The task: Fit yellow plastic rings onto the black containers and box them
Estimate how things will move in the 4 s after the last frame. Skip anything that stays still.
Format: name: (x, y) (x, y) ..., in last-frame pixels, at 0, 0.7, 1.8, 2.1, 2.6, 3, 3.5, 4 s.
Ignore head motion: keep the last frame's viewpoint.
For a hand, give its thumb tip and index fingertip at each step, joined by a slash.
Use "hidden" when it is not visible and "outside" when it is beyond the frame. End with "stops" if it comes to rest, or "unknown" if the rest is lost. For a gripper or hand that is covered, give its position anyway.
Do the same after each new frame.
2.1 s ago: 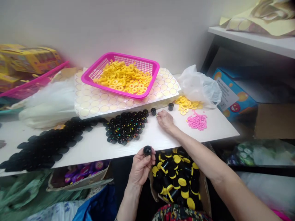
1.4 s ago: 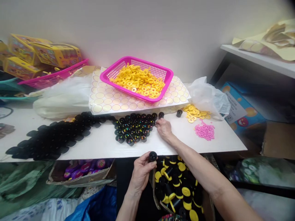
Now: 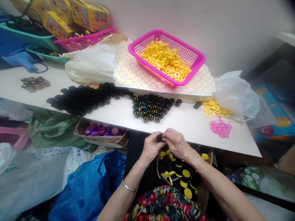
black round container: (159, 138) (158, 137) (149, 140) (146, 139) (146, 137) (148, 136) (173, 128) (190, 118)
white plastic bag: (236, 96) (236, 96) (236, 96) (236, 96) (236, 96) (236, 96) (236, 96) (236, 89)
left hand: (167, 143)/(165, 135) (163, 141)/(159, 133) (155, 145)/(152, 136) (151, 143)/(148, 135) (149, 142)/(146, 133) (151, 140)/(146, 131) (179, 133)/(173, 124) (196, 123)/(191, 115)
right hand: (164, 137)/(162, 141) (166, 117)/(163, 116) (153, 137)/(151, 141) (153, 129)/(149, 126) (150, 124)/(148, 123) (151, 126)/(150, 129) (178, 128)/(179, 128) (241, 100)/(234, 101)

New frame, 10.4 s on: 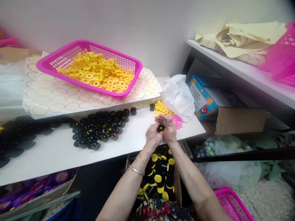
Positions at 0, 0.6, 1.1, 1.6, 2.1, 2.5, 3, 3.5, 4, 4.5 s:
black round container: (161, 128) (159, 129) (156, 128) stops
left hand: (162, 131)/(162, 125) (161, 132)/(162, 126) (160, 130)/(158, 124) (157, 131)/(156, 125) (157, 132)/(158, 127) (157, 133)/(158, 127) (159, 133)/(158, 127) (159, 133)/(158, 127) (159, 133)/(158, 127) (158, 133)/(159, 129)
right hand: (171, 119)/(160, 116) (173, 123)/(163, 114) (177, 117)/(174, 115) (160, 134)/(159, 136) (160, 128)/(158, 131) (161, 130)/(157, 132) (172, 119)/(169, 120) (165, 125)/(165, 128) (165, 130)/(164, 132) (159, 128)/(157, 130)

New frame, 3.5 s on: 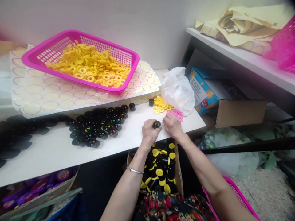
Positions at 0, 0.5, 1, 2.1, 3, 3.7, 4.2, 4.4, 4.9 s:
yellow plastic ring: hidden hidden hidden (147, 119) (145, 116) (159, 136) (157, 124) (158, 126) (158, 127)
left hand: (160, 128)/(158, 122) (159, 128)/(158, 122) (158, 128)/(160, 124) (159, 129)/(157, 123) (143, 114)/(144, 116) (158, 136)/(155, 133) (154, 123)/(153, 121) (157, 123)/(158, 123) (157, 120)/(158, 125)
right hand: (165, 120)/(165, 123) (165, 125)/(164, 127) (159, 123)/(157, 126) (156, 112)/(157, 114) (152, 117)/(151, 120) (156, 143)/(153, 136) (155, 129)/(156, 126) (155, 128)/(156, 126) (157, 121)/(155, 124)

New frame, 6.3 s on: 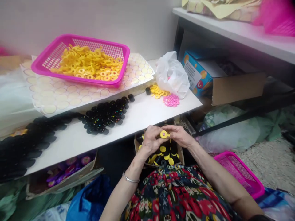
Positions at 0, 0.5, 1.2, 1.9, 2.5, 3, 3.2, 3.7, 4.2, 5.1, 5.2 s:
black round container: (163, 136) (166, 151) (148, 136) hidden hidden hidden hidden hidden hidden hidden hidden
black round container: (131, 98) (131, 98) (131, 98) (140, 104) (148, 109) (150, 111) stops
yellow plastic ring: (164, 134) (166, 148) (150, 138) hidden hidden hidden hidden hidden hidden hidden hidden
left hand: (169, 139)/(167, 135) (170, 152)/(169, 148) (142, 140)/(148, 130) (136, 100)/(137, 100) (150, 112)/(150, 106) (151, 114)/(150, 108) (152, 113)/(151, 108) stops
right hand: (169, 135)/(164, 128) (168, 152)/(161, 141) (146, 144)/(143, 134) (177, 105)/(175, 106) (174, 107)/(173, 111) (167, 115)/(166, 115) (167, 115)/(166, 117) (167, 120)/(164, 120) (163, 118)/(162, 120) (158, 114)/(157, 116) (155, 110)/(154, 112)

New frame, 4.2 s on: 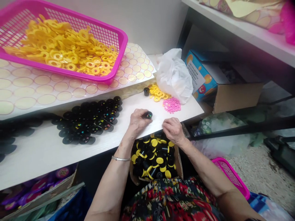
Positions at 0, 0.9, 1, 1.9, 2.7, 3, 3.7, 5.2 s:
right hand: (164, 126)/(162, 128) (159, 122)/(157, 123) (155, 118)/(154, 120) (149, 115)/(147, 118) (150, 114)/(149, 116) (150, 113)/(149, 115) (150, 120)/(145, 118) (155, 114)/(158, 112)

